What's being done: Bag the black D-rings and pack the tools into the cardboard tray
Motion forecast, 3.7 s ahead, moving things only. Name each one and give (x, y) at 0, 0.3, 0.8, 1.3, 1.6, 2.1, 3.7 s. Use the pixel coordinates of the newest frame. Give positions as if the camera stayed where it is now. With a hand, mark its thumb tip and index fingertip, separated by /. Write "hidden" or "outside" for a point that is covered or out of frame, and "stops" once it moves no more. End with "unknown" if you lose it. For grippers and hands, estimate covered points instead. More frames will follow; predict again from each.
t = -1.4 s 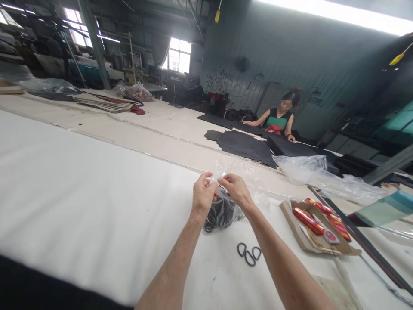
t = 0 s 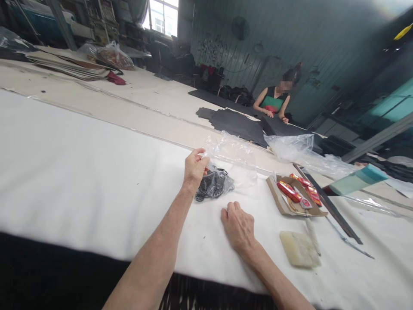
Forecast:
clear plastic bag of black D-rings: (216, 179) (215, 179) (211, 179) (210, 181) (209, 181) (212, 182) (206, 179)
left hand: (210, 159)/(206, 152) (209, 159)/(206, 152) (207, 158)/(204, 151) (206, 158)/(203, 152) (209, 164)/(198, 148) (215, 180)/(214, 165) (297, 221)/(323, 210)
right hand: (226, 210)/(228, 214) (224, 211)/(226, 218) (221, 192)/(224, 204) (215, 151)/(217, 159) (248, 166)/(256, 156) (223, 174)/(223, 163) (321, 179)/(315, 181)

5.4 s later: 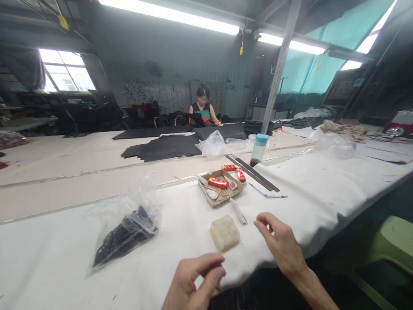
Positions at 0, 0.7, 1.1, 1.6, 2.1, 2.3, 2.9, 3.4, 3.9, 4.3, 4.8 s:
white-handled awl: (237, 211) (235, 202) (199, 203) (194, 207) (206, 208) stops
red glue tube: (218, 183) (218, 183) (218, 183) (215, 182) (215, 181) (216, 181) (214, 186) (215, 185) (218, 180) (209, 184) (207, 185)
left hand: (216, 263)/(218, 257) (209, 204)/(209, 204) (202, 200)/(207, 203) (196, 199)/(198, 206) (208, 202)/(209, 196) stops
right hand: (256, 220)/(257, 224) (234, 201)/(236, 206) (202, 206)/(200, 210) (220, 183)/(219, 182) (218, 185)/(221, 183) (220, 185)/(222, 183) (217, 195)/(219, 189) (219, 190)/(221, 189) (224, 188)/(225, 187) (218, 194)/(218, 191) (214, 194)/(214, 194)

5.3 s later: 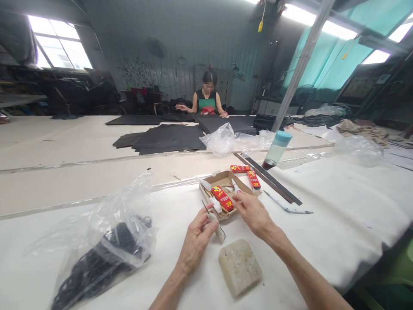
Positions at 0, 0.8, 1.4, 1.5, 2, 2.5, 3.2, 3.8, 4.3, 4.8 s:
white-handled awl: (215, 224) (211, 215) (227, 190) (226, 189) (219, 205) stops
left hand: (218, 222)/(217, 227) (214, 218)/(215, 213) (218, 230)/(222, 215) (218, 230)/(221, 215) (219, 232)/(222, 215) stops
right hand: (236, 203)/(229, 201) (217, 223)/(218, 229) (233, 194)/(234, 199) (231, 195)/(233, 200) (227, 210)/(231, 214) (224, 203)/(224, 210) (233, 210)/(228, 211) (259, 294)/(236, 243) (254, 293)/(238, 244) (253, 295)/(241, 240)

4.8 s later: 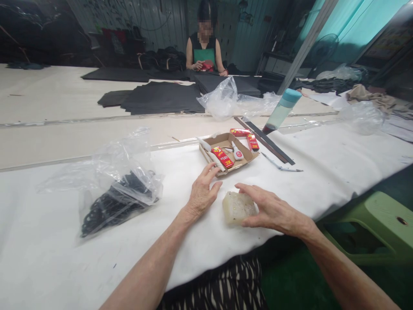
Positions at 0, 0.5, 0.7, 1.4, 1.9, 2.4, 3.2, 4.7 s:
pale yellow wax block: (239, 208) (240, 208) (239, 208) (240, 208) (240, 207) (241, 203) (242, 201) (242, 194)
right hand: (243, 221)/(235, 187) (248, 222)/(242, 192) (247, 223)/(242, 192) (247, 223)/(241, 197) (245, 223)/(242, 195) (244, 216)/(245, 196) (244, 214)/(245, 191) (245, 204)/(248, 183)

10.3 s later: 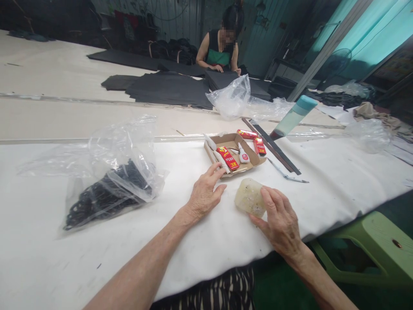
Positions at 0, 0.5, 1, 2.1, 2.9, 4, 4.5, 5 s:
pale yellow wax block: (250, 197) (251, 197) (250, 198) (251, 201) (248, 151) (264, 166) (257, 197) (259, 197)
left hand: (222, 186)/(228, 173) (222, 186)/(228, 173) (222, 186)/(228, 172) (222, 184)/(228, 172) (217, 185)/(224, 171) (216, 187)/(223, 172) (212, 182)/(218, 172) (214, 179)/(219, 172)
right hand: (252, 210)/(262, 187) (252, 209)/(263, 186) (250, 210)/(260, 187) (251, 211)/(256, 189) (245, 158)/(255, 145) (263, 171)/(272, 161) (258, 205)/(265, 190) (251, 159)/(248, 161)

